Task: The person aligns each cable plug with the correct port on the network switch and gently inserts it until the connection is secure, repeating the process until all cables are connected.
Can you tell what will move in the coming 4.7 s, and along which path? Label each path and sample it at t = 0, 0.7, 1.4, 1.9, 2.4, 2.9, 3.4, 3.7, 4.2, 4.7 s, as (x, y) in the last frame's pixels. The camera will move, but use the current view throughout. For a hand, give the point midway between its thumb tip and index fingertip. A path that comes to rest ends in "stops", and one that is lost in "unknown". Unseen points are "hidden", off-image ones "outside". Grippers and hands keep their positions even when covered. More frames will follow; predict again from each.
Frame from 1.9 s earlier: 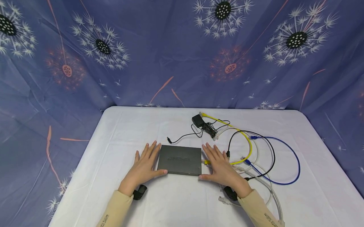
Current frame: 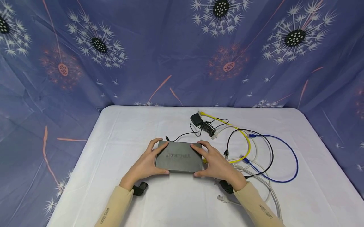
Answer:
dark gray network switch: (179, 157) (180, 155) (179, 147) (176, 144) (177, 144) (175, 145) (173, 151) (172, 153) (172, 155) (167, 157)
left hand: (171, 157) (172, 151) (166, 144) (171, 141) (170, 138) (169, 136) (170, 138) (169, 140) (168, 143) (163, 146)
right hand: (196, 160) (198, 160) (196, 157) (192, 155) (190, 157) (185, 162) (188, 163) (191, 162) (197, 156) (203, 148)

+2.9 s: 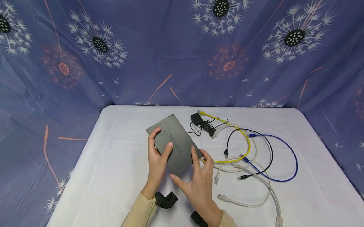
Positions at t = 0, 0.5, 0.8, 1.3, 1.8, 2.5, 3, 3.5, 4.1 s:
dark gray network switch: (175, 144) (173, 149) (172, 152) (172, 154) (167, 156) (157, 155) (156, 155) (154, 155) (150, 156)
left hand: (169, 136) (170, 138) (169, 139) (168, 142) (164, 145) (155, 146) (153, 146) (152, 146) (147, 146)
right hand: (185, 160) (188, 162) (191, 160) (197, 155) (203, 147) (194, 138) (182, 136) (177, 139) (176, 138)

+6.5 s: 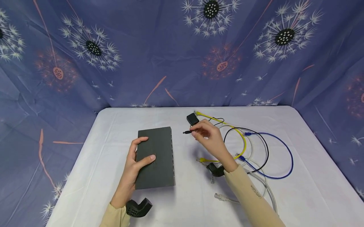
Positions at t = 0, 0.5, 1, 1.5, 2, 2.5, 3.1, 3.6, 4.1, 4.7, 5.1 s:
dark gray network switch: (155, 158) (160, 159) (164, 161) (165, 162) (166, 163) (166, 164) (166, 164) (166, 165) stops
left hand: (154, 148) (159, 149) (163, 149) (165, 150) (166, 150) (167, 150) (168, 152) (170, 153) stops

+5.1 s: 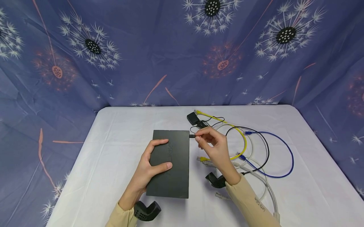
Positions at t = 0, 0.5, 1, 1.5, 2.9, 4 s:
right hand: (199, 137) (202, 136) (213, 137) (222, 142) (226, 147) (225, 148)

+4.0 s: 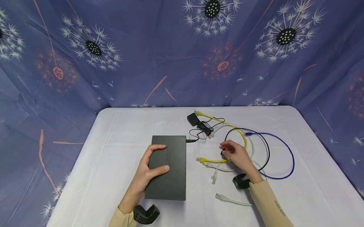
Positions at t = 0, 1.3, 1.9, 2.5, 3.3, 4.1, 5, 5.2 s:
black ethernet cable: (264, 139) (263, 139) (261, 138) (256, 137) (251, 132) (249, 136) (259, 145) (259, 146)
right hand: (225, 149) (223, 149) (225, 146) (225, 144) (224, 136) (221, 134) (217, 138) (215, 139)

